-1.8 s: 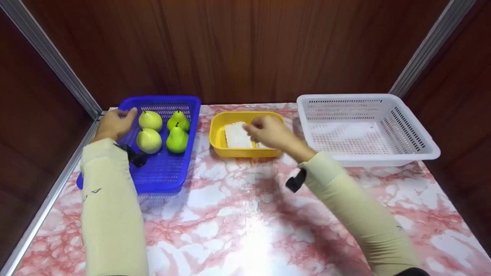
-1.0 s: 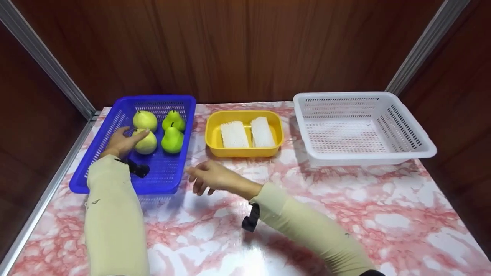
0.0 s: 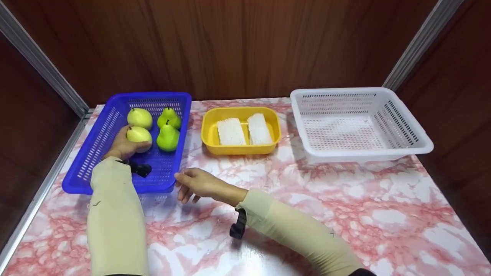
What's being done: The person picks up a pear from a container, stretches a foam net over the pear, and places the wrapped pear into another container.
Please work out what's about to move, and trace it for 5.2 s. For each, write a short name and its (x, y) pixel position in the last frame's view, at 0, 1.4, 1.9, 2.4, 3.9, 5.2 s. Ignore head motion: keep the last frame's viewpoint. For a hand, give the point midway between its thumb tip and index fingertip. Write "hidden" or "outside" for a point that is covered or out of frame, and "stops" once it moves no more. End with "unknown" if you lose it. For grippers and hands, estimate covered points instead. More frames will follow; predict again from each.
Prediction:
round yellow-green pear: (140, 139) (140, 139) (137, 139) (136, 138) (130, 127) (190, 153)
left hand: (145, 132) (145, 129) (142, 128) (142, 127) (138, 117) (196, 143)
right hand: (180, 180) (179, 180) (179, 179) (180, 180) (212, 163) (248, 136)

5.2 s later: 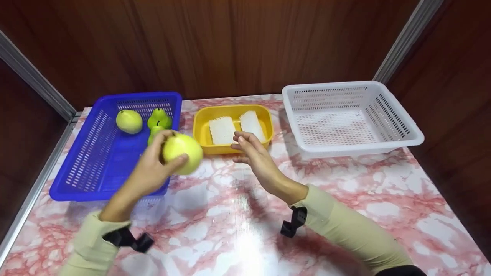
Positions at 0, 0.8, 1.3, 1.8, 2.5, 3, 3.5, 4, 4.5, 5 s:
round yellow-green pear: (182, 154) (221, 173) (224, 177) (237, 177) (245, 184) (246, 183) (245, 180) stops
left hand: (187, 144) (228, 166) (230, 169) (238, 172) (246, 181) (248, 181) (247, 178) stops
right hand: (240, 134) (231, 143) (232, 168) (240, 172) (247, 181) (248, 182) (250, 179) stops

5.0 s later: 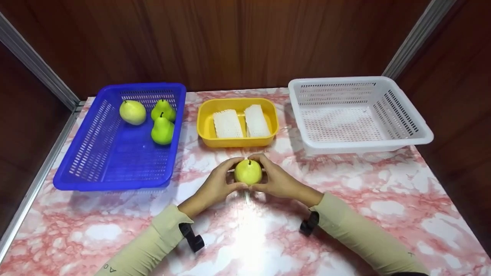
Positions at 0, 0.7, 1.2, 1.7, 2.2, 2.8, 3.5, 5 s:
left hand: (250, 170) (249, 167) (226, 147) (219, 142) (220, 142) (220, 138) stops
right hand: (252, 172) (255, 169) (268, 149) (268, 126) (265, 114) (263, 119) (261, 127) (262, 110)

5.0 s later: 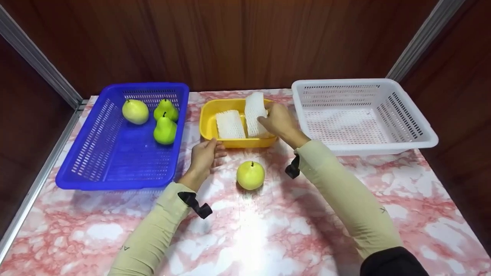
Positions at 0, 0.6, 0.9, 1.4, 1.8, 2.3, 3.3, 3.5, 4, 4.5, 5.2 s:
white foam net sleeve: (256, 114) (258, 111) (256, 112) (248, 120) (244, 125) (239, 117) (251, 143) (252, 148) (248, 148) (243, 147) (250, 138)
left hand: (224, 138) (225, 139) (225, 139) (237, 124) (243, 127) (244, 127) (250, 136) (251, 136) (250, 137) (246, 140) (241, 133)
right hand: (265, 111) (267, 109) (265, 111) (260, 117) (257, 123) (260, 130) (254, 133) (256, 135) (259, 135) (260, 134) (266, 133)

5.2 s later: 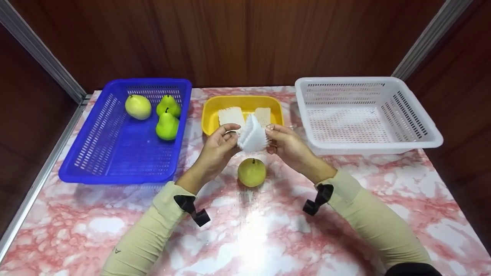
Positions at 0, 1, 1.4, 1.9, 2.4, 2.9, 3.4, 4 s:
white foam net sleeve: (252, 135) (252, 162) (251, 161) (248, 156) (249, 156) (250, 161) stops
left hand: (243, 130) (242, 155) (242, 157) (244, 158) (251, 165) (251, 169) stops
right hand: (269, 130) (266, 158) (268, 158) (264, 155) (264, 161) (265, 166) (266, 169) (262, 167)

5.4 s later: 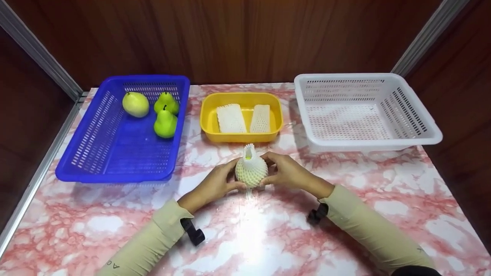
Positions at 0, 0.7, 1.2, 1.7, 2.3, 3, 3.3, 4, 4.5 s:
round yellow-green pear: (251, 171) (252, 171) (251, 171) (252, 169) (252, 154) (251, 150) (252, 150) (255, 144) (254, 144)
white foam net sleeve: (251, 166) (252, 168) (251, 169) (252, 167) (252, 153) (251, 150) (252, 149) (255, 144) (254, 143)
left hand: (250, 169) (251, 166) (250, 168) (252, 166) (252, 148) (250, 143) (248, 143) stops
right hand: (262, 171) (262, 167) (263, 171) (262, 168) (265, 151) (264, 149) (265, 146) (271, 143) (271, 141)

